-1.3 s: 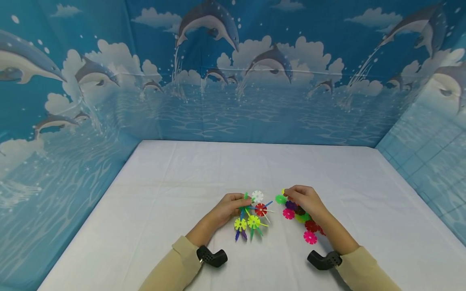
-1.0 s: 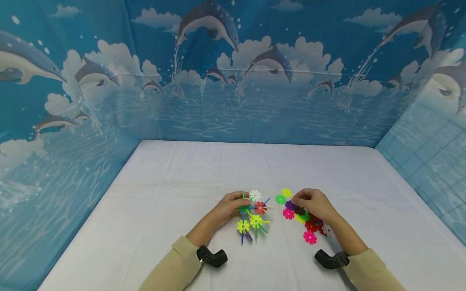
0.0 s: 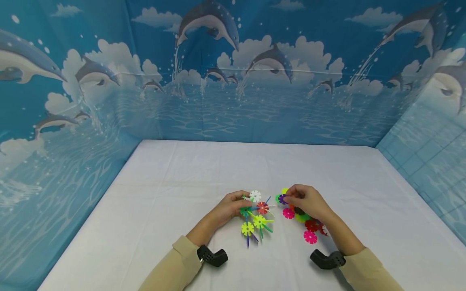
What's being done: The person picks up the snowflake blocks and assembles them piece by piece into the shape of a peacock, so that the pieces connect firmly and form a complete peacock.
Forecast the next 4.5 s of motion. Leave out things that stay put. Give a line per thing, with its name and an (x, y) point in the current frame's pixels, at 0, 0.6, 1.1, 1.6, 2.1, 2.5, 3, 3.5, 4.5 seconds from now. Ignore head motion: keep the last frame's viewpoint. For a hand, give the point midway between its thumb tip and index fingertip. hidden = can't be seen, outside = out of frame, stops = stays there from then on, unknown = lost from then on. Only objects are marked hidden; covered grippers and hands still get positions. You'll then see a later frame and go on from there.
purple snowflake block: (283, 199) (267, 194) (265, 197) (261, 203) (261, 203) (262, 203) (263, 203) (264, 204) (267, 207)
brown snowflake block: (299, 211) (299, 211) (299, 211) (299, 211) (299, 211) (299, 211) (299, 211) (298, 211) (280, 201)
right hand: (291, 198) (278, 196) (275, 198) (271, 205) (271, 206) (281, 201) (301, 203) (305, 211) (291, 202)

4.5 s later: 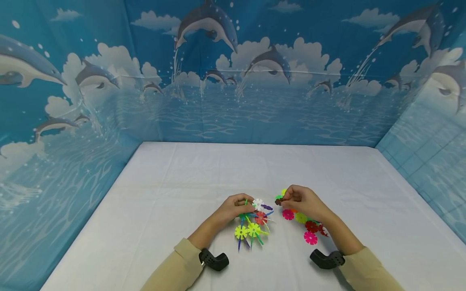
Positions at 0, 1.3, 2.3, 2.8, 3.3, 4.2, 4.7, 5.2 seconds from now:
brown snowflake block: (280, 201) (268, 201) (266, 205) stops
red snowflake block: (317, 213) (317, 213) (317, 213) (317, 213) (317, 213) (318, 212) (310, 205) (284, 196)
right hand: (291, 202) (277, 202) (274, 205) (287, 202) (307, 199) (322, 212) (316, 203) (292, 196)

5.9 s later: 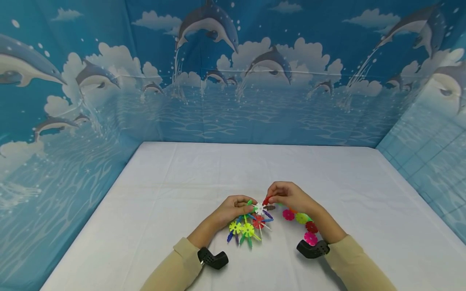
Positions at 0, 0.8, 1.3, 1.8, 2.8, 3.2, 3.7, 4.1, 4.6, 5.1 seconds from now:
multicolored snowflake block peacock assembly: (250, 221) (251, 220) (255, 208) (249, 192) (250, 182) (255, 186) (251, 194) (249, 194) (244, 191) (242, 189)
purple snowflake block: (268, 215) (268, 210) (256, 188) (235, 177) (234, 176) (238, 189) hidden hidden hidden hidden
brown snowflake block: (270, 208) (268, 202) (250, 184) (229, 179) (229, 181) hidden hidden hidden hidden hidden
red snowflake block: (267, 200) (263, 198) (244, 186) (226, 184) (229, 188) (242, 203) (245, 219) (245, 220) (243, 215) (243, 213)
yellow snowflake block: (287, 194) (287, 194) (287, 194) (287, 194) (287, 194) (287, 194) (287, 194) (287, 194) (286, 194) (277, 192)
left hand: (262, 206) (260, 204) (255, 198) (246, 191) (249, 191) (243, 188) (253, 197) (255, 197) (253, 194) (249, 192)
right hand: (276, 199) (273, 193) (284, 193) (282, 194) (260, 194) (270, 195) (268, 197) (267, 198) (293, 190) (284, 194)

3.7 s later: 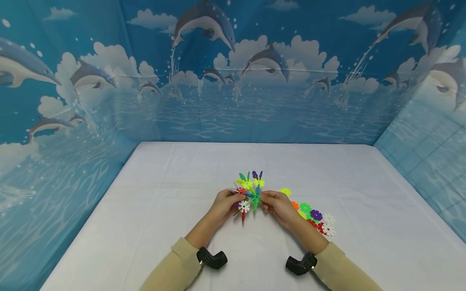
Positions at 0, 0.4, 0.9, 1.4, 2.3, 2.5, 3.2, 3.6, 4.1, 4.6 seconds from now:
multicolored snowflake block peacock assembly: (249, 192) (247, 193) (242, 190) (240, 188) (240, 185) stops
red snowflake block: (243, 217) (243, 219) (242, 214) (241, 212) (242, 210) stops
yellow snowflake block: (285, 192) (285, 192) (285, 192) (275, 191) (250, 203) stops
left hand: (251, 196) (253, 196) (251, 193) (247, 191) (246, 189) stops
right hand: (266, 196) (265, 196) (291, 188) (282, 192) (255, 207) (256, 207) (260, 204) (280, 194) (285, 198) (284, 198)

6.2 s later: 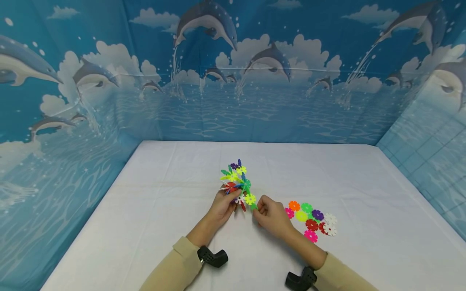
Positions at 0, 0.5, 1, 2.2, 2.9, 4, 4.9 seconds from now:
orange snowflake block: (294, 206) (294, 206) (294, 206) (294, 206) hidden (283, 203) (254, 201)
right hand: (262, 212) (263, 213) (263, 211) (263, 210) (282, 203) (288, 205) (260, 211)

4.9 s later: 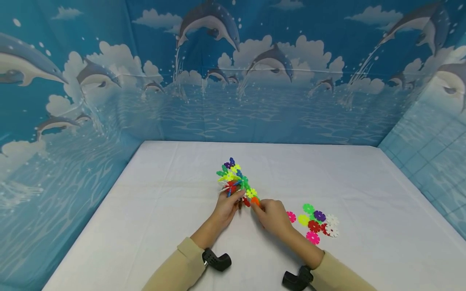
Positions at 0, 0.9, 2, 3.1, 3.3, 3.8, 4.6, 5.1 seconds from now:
multicolored snowflake block peacock assembly: (236, 183) (235, 183) (236, 186) (254, 190) (257, 188) stops
brown snowflake block: (240, 205) (241, 205) (243, 207) hidden hidden (241, 183) stops
red snowflake block: (247, 202) (247, 203) (249, 204) hidden hidden (240, 187) stops
yellow snowflake block: (251, 192) (251, 193) (252, 194) (253, 207) (251, 200) (246, 195) stops
green snowflake block: hidden (259, 198) (261, 197) (250, 215) (243, 206) (238, 195) stops
orange snowflake block: (256, 201) (254, 199) (256, 199) (245, 209) (241, 199) (239, 190) stops
left hand: (250, 187) (251, 188) (252, 190) (247, 184) (243, 181) (238, 181) (272, 205) (299, 219)
right hand: (262, 212) (261, 210) (261, 209) (269, 195) (270, 195) (266, 196) (312, 203) (316, 209)

